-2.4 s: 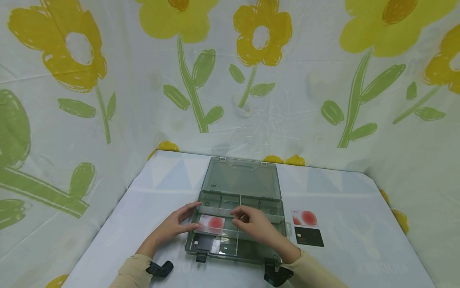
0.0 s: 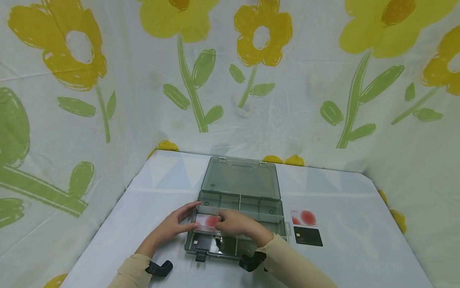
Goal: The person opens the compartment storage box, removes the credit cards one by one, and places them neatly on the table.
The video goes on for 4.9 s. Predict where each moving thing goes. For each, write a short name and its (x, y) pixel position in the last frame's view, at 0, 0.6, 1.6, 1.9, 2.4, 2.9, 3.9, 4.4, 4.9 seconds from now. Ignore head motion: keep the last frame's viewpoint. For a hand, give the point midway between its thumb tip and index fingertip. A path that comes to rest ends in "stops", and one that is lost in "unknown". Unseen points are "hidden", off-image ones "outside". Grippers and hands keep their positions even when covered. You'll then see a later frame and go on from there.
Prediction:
red and white credit card: (208, 222) (208, 222) (205, 218) (205, 217) (204, 216) (204, 216) (207, 216) (214, 217) (223, 215)
right hand: (214, 226) (213, 221) (211, 211) (208, 210) (206, 214) (205, 216) (211, 214) (219, 215) (229, 213)

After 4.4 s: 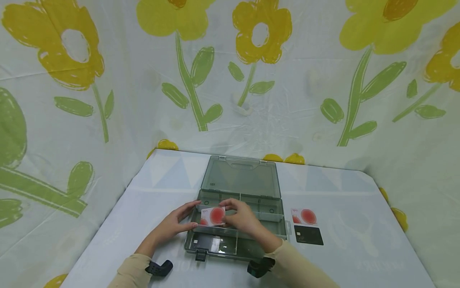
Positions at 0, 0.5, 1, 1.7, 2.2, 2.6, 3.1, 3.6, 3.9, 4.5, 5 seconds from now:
red and white credit card: (213, 216) (223, 214) (233, 215) (253, 214) (267, 215) (278, 214) (291, 212) (308, 211) (317, 212) (329, 214) (332, 218)
right hand: (219, 214) (229, 212) (240, 212) (260, 212) (274, 212) (286, 211) (301, 210) (318, 208) (327, 210) (339, 214) (344, 215)

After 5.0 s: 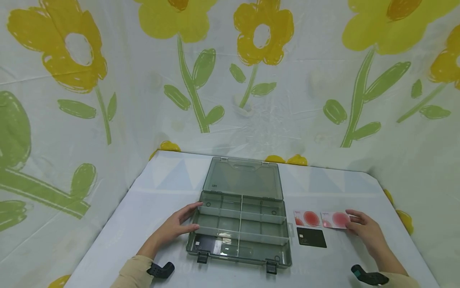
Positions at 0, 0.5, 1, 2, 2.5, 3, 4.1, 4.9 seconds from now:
right hand: (348, 217) (344, 219) (344, 220) (342, 219) (330, 217) (313, 217) (285, 223) (267, 226)

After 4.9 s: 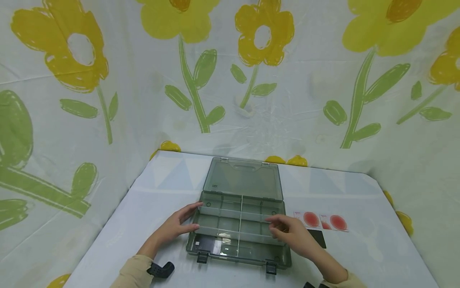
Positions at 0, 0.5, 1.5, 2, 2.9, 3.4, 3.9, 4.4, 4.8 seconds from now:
right hand: (266, 227) (253, 228) (224, 241) (214, 244) (208, 244) stops

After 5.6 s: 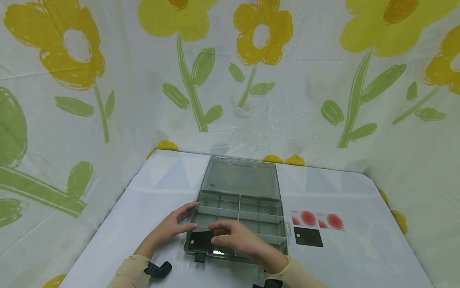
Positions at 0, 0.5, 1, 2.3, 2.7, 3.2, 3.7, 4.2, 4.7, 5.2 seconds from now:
black credit card: (201, 241) (199, 239) (197, 238) (200, 237) (205, 238) (214, 237) (225, 234) (240, 232) (257, 231) (277, 230)
right hand: (208, 235) (205, 231) (202, 233) (204, 234) (209, 235) (219, 232) (230, 229) (246, 229) (263, 227) (284, 224)

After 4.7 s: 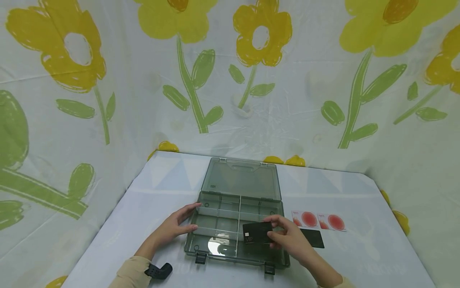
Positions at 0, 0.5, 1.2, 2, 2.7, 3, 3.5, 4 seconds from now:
black credit card: (257, 232) (278, 231) (313, 232) (336, 238) stops
right hand: (264, 228) (285, 225) (321, 226) (344, 233) (341, 237) (341, 239) (341, 239) (346, 237)

